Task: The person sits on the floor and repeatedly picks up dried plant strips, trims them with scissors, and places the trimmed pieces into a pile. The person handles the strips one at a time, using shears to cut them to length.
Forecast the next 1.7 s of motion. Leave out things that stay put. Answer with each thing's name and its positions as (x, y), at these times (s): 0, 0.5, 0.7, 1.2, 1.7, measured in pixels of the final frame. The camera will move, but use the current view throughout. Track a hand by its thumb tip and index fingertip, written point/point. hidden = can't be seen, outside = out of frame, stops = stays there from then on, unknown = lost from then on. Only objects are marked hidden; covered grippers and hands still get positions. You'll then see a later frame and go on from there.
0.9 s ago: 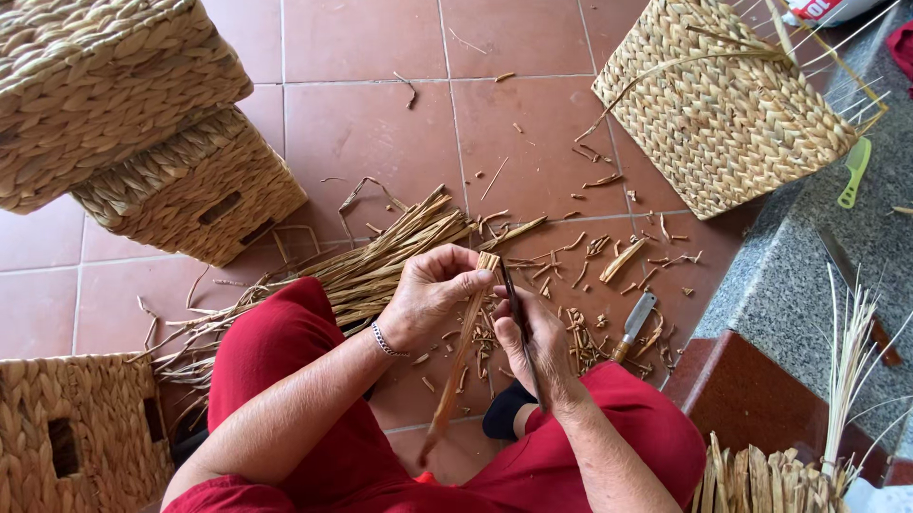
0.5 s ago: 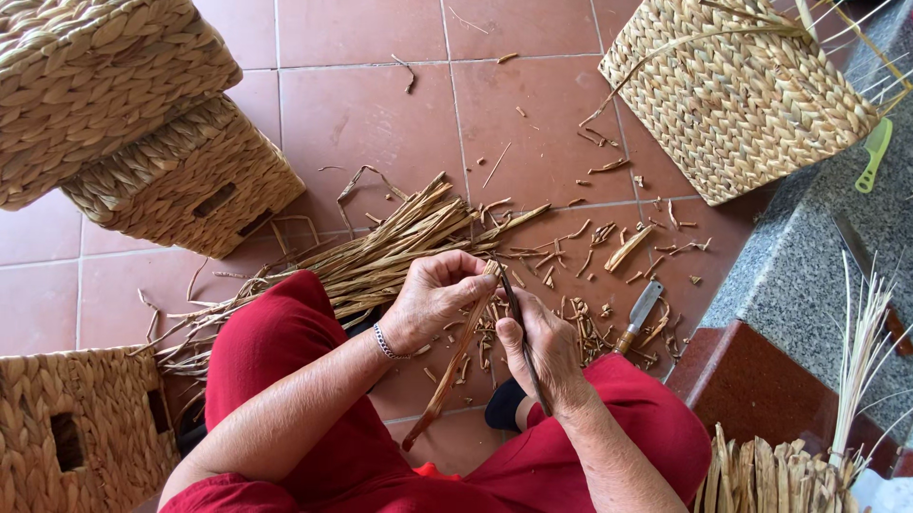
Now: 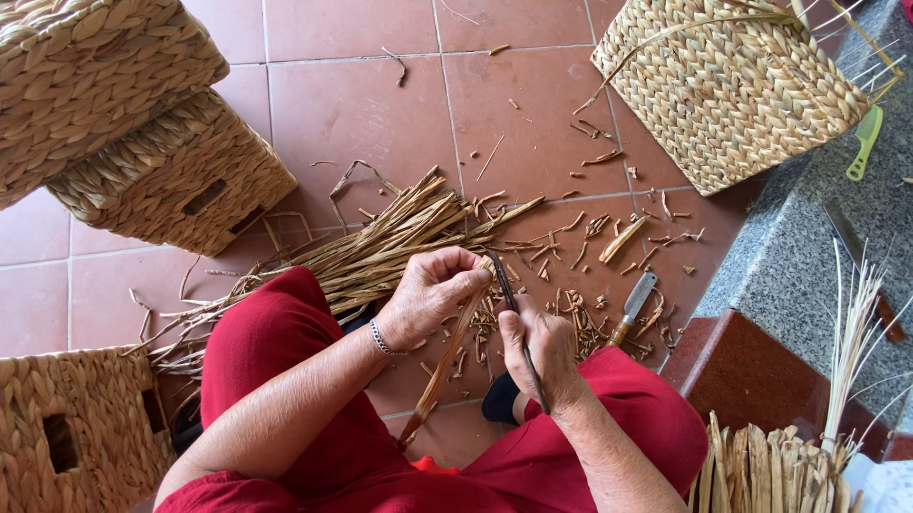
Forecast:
dark metal scissors: (515, 313) (558, 292) (569, 296) (658, 286) (782, 322)
long dried plant strip: (449, 352) (468, 361) (474, 359) (555, 314) (618, 336)
left hand: (482, 275)/(487, 276) (504, 310)/(510, 294) (507, 321)/(513, 330) (517, 341)/(515, 363) (492, 376)/(482, 400)
right hand: (507, 309)/(505, 309) (531, 290)/(527, 291) (543, 286)/(538, 292) (634, 263)/(628, 275) (776, 290)/(760, 305)

